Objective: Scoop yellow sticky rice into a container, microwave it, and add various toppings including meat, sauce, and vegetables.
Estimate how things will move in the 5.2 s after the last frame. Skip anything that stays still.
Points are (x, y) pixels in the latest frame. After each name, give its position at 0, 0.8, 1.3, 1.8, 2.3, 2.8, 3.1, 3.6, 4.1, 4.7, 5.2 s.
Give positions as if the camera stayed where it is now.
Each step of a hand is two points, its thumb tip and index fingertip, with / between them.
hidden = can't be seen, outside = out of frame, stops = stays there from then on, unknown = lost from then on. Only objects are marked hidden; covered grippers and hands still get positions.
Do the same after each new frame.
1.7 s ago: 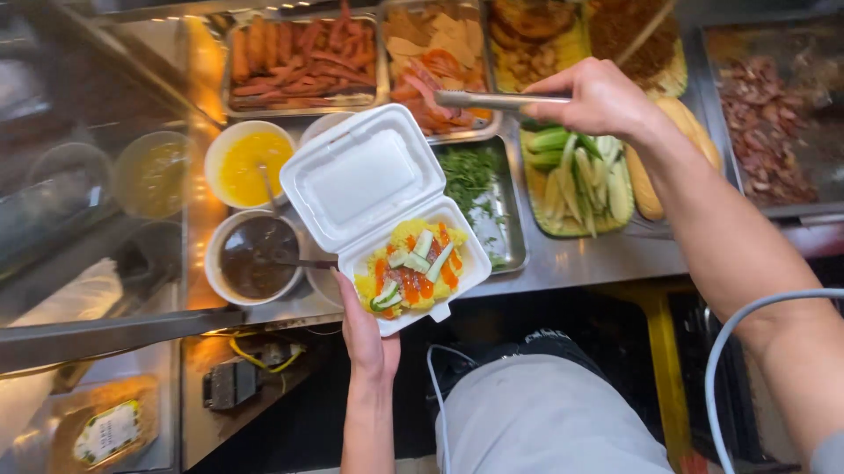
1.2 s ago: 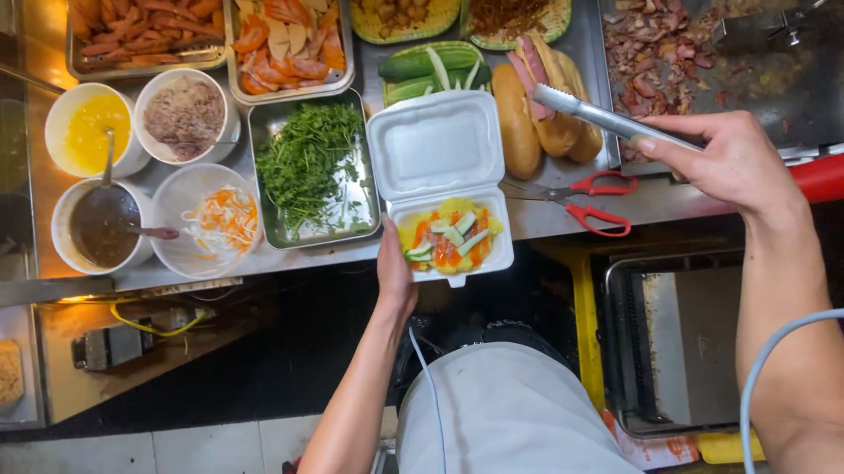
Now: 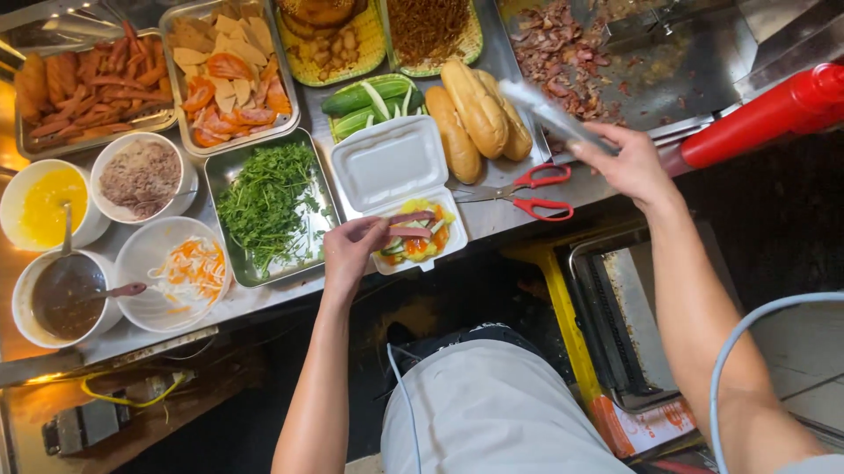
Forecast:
white foam clamshell container: (401, 198) (401, 198) (401, 198) (401, 198) (401, 198) (401, 198) (399, 216) (351, 220) (392, 201) (300, 293) (14, 405)
metal tongs: (561, 121) (621, 135) (621, 135) (621, 135) (621, 135) (621, 135) (621, 135) (621, 135) (621, 135) (700, 89) (197, 273)
red-handled scissors: (514, 195) (532, 200) (527, 297) (485, 279) (471, 290) (527, 248) (491, 223) (486, 233) (529, 195) (550, 242) (550, 242)
pink sausage strips: (409, 225) (423, 218) (432, 201) (450, 207) (453, 214) (442, 225) (442, 225) (399, 235) (390, 229) (361, 269) (183, 346)
left hand: (384, 222)/(384, 219) (398, 220)/(391, 213) (406, 211)/(408, 203) (416, 217)/(420, 211) (423, 223)/(422, 218) (393, 231)/(398, 246) (388, 225)/(400, 240) (334, 236)/(368, 233) (327, 250)/(361, 234) (294, 309)/(328, 266) (103, 407)/(136, 349)
right hand: (565, 163)/(562, 141) (560, 216)/(550, 188) (542, 300)/(515, 299) (485, 280)/(467, 292) (472, 295)/(458, 305) (510, 259)/(518, 242) (482, 228)/(490, 213) (489, 257)/(495, 219) (549, 203)/(535, 188) (703, 114)/(710, 109) (328, 225)/(323, 195)

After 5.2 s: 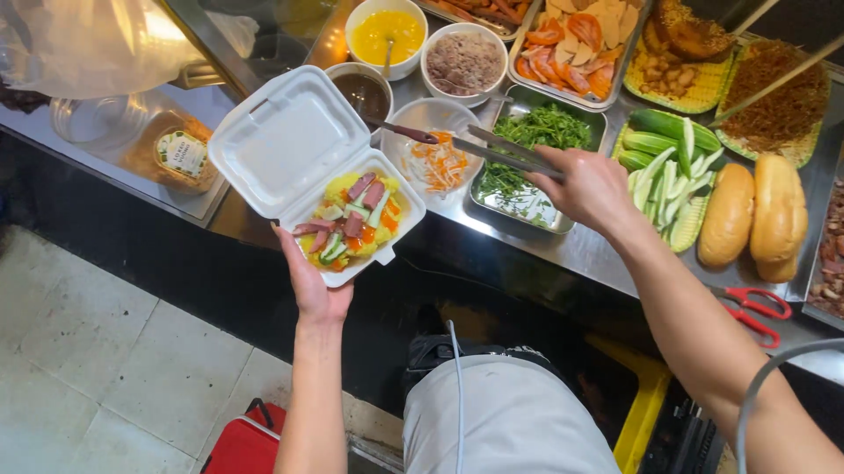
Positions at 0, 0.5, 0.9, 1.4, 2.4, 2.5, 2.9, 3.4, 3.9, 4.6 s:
white foam clamshell container: (320, 182) (304, 149) (305, 142) (326, 121) (288, 147) (279, 153) (302, 152) (368, 113) (403, 95) (468, 83)
metal tongs: (518, 155) (439, 128) (429, 131) (224, 133) (405, 121) (407, 137) (420, 131) (302, 121) (664, 49) (730, 52)
pink sausage strips: (348, 217) (339, 191) (341, 184) (364, 156) (325, 190) (316, 193) (336, 193) (396, 165) (421, 145) (473, 133)
bunch of pickled carrot and radish shreds: hidden (423, 141) (416, 129) (312, 142) (338, 187) (328, 194) (346, 193) (407, 170) (430, 149) (478, 136)
left hand: (276, 231)/(310, 197) (263, 194)/(302, 168) (264, 186)/(307, 161) (285, 165)/(330, 141) (247, 204)/(289, 181) (240, 205)/(282, 179) (260, 201)/(300, 175) (318, 166)/(361, 141) (346, 140)/(392, 118) (412, 136)/(443, 111)
right hand: (533, 180)/(539, 152) (491, 154)/(490, 134) (495, 166)/(500, 142) (455, 180)/(441, 136) (485, 161)/(490, 128) (466, 168)/(468, 141) (500, 167)/(508, 138) (490, 200)/(483, 156) (654, 132)/(678, 95) (688, 107)/(700, 85)

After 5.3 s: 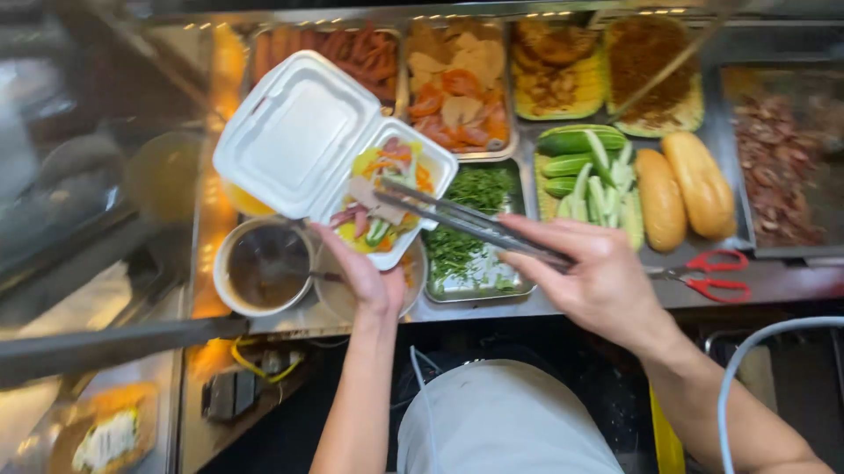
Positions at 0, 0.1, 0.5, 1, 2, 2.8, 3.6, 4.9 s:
white foam clamshell container: (340, 167) (350, 172) (403, 187) (473, 188) (478, 135) (461, 129) (469, 129) (551, 147)
metal tongs: (475, 224) (479, 237) (698, 174) (666, 142) (620, 142) (594, 89) (617, 181) (634, 60)
pink sausage strips: (376, 195) (383, 204) (427, 226) (494, 222) (491, 167) (480, 157) (483, 166) (566, 178)
pale ham slice: (374, 199) (382, 202) (422, 236) (485, 232) (488, 171) (473, 166) (474, 173) (555, 189)
bunch of pickled carrot and radish shreds: (393, 171) (401, 181) (448, 218) (504, 213) (510, 161) (495, 154) (500, 155) (583, 174)
left hand: (316, 229)/(349, 198) (321, 232)/(354, 209) (363, 243)/(393, 228) (452, 241)/(472, 210) (436, 173)/(463, 165) (423, 170)/(450, 159) (428, 174)/(460, 168) (514, 182)/(546, 172)
right hand: (520, 257)/(518, 213) (521, 268)/(518, 226) (703, 209)/(719, 181) (687, 162)/(694, 134) (643, 164)/(637, 144) (604, 111)/(611, 92) (653, 207)/(652, 168) (636, 83)/(649, 61)

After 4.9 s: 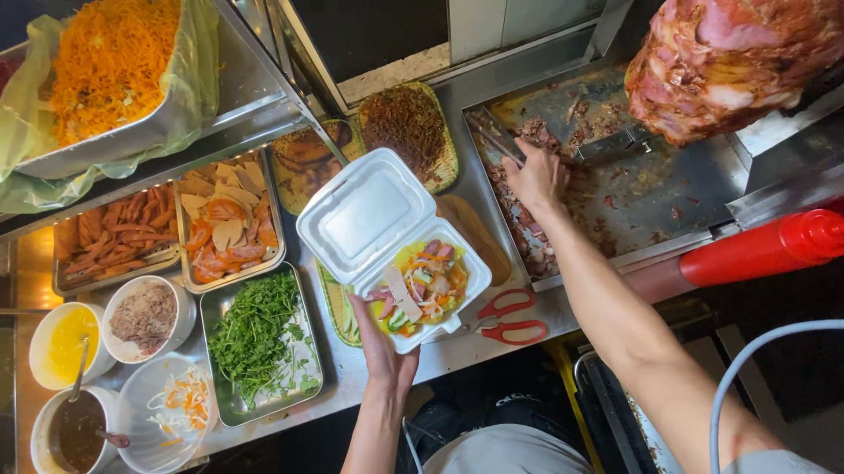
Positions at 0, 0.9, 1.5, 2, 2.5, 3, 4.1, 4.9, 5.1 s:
white foam clamshell container: (393, 253) (412, 228) (407, 230) (405, 227) (399, 205) (394, 206) (388, 215) (347, 249) (348, 237)
metal tongs: (501, 140) (509, 151) (504, 152) (486, 136) (531, 171) (519, 234) (540, 260) (584, 245) (618, 218)
pink sausage strips: (411, 280) (428, 257) (424, 259) (420, 256) (417, 232) hidden hidden hidden hidden
pale ham slice: (401, 292) (419, 263) (415, 268) (413, 265) (413, 239) (408, 249) (401, 261) (362, 297) (364, 285)
bunch of pickled carrot and radish shreds: (429, 274) (446, 252) (442, 258) (440, 254) (436, 224) hidden hidden hidden hidden
bunch of grilled meat shavings: hidden hidden hidden (465, 124) (457, 142) (422, 238) (421, 239) (388, 271) (391, 256)
left hand: (349, 296)/(398, 273) (369, 270)/(402, 261) (366, 272)/(401, 253) (364, 269)/(398, 249) (360, 246)/(394, 238) (351, 253)/(392, 226) (344, 268)/(387, 248) (308, 306)/(354, 269) (308, 300)/(347, 276)
right hand: (507, 161)/(516, 139) (510, 168)/(522, 146) (516, 177)/(524, 150) (507, 161)/(508, 140) (550, 198)/(550, 169) (544, 262)/(535, 220) (568, 285)/(558, 248) (592, 270)/(610, 243) (622, 264)/(644, 242)

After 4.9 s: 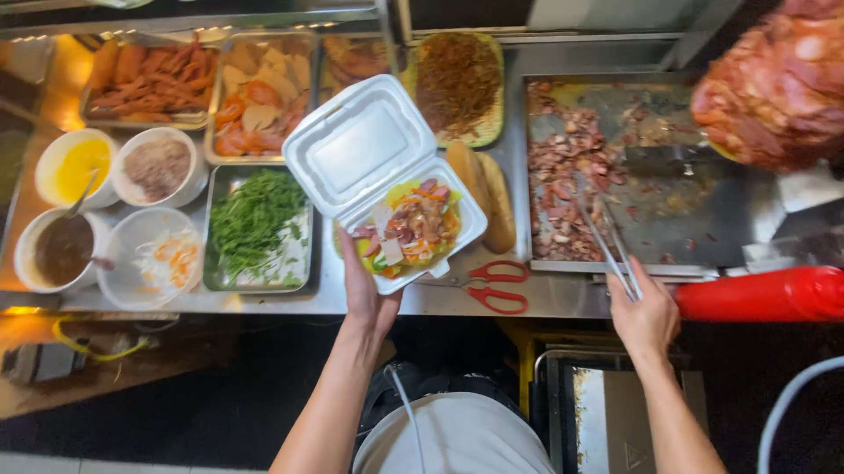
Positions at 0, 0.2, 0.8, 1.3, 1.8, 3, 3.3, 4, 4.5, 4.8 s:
white foam clamshell container: (385, 187) (389, 176) (213, 190) (61, 193) (71, 182) (109, 148) (103, 149) (104, 195) (98, 172) (125, 145)
metal tongs: (609, 246) (649, 228) (581, 152) outside outside (174, 209) (165, 195) outside (74, 6) (164, 194)
pale ham slice: (388, 237) (392, 226) (226, 240) (82, 238) (88, 225) hidden hidden hidden hidden hidden
bunch of grilled meat shavings: (419, 219) (426, 204) (255, 217) (105, 210) (112, 198) hidden hidden hidden hidden hidden
bunch of white shredded meat: hidden hidden hidden outside outside (33, 179) (114, 186) (105, 225) (104, 205) (130, 184)
left hand: (335, 231)/(386, 209) (336, 226)/(377, 214) (150, 240)/(220, 204) outside/(70, 205) (15, 237)/(81, 200) (89, 198)/(136, 175) (88, 209)/(131, 176) (70, 246)/(133, 214) (71, 227)/(135, 195) (113, 213)/(153, 174)
right hand: (611, 272)/(635, 250) (641, 274)/(668, 257) (573, 225)/(597, 194) outside outside (181, 249)/(192, 192) (173, 239)/(179, 189) (106, 19)/outside (97, 61)/(112, 7) (176, 234)/(177, 182)

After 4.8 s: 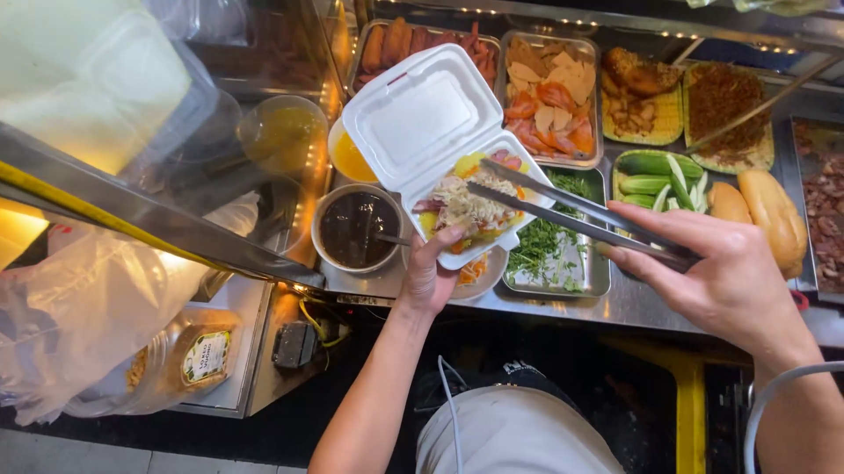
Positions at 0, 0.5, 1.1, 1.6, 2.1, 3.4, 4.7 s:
white foam clamshell container: (448, 161) (450, 169) (488, 156) (504, 167) (515, 184) (327, 275) (159, 353)
metal tongs: (587, 215) (618, 233) (583, 292) (621, 273) (666, 271) hidden hidden
brown-handled sauce ladle: (396, 240) (396, 240) (396, 240) (396, 240) (396, 240) hidden (214, 203)
bunch of white shredded meat: (471, 201) (473, 215) (516, 198) (529, 206) (538, 228) (370, 309) (212, 360)
left hand: (452, 231)/(447, 190) (437, 235)/(451, 206) (441, 199)/(488, 185) (451, 209)/(494, 190) (468, 218)/(501, 199) (300, 336)/(340, 293) (137, 425)/(167, 367)
right hand: (617, 256)/(615, 203) (648, 271)/(657, 225) (618, 328)/(614, 285) (654, 311)/(664, 266) (687, 321)/(696, 280) (465, 242)/(466, 222) (292, 166)/(290, 162)

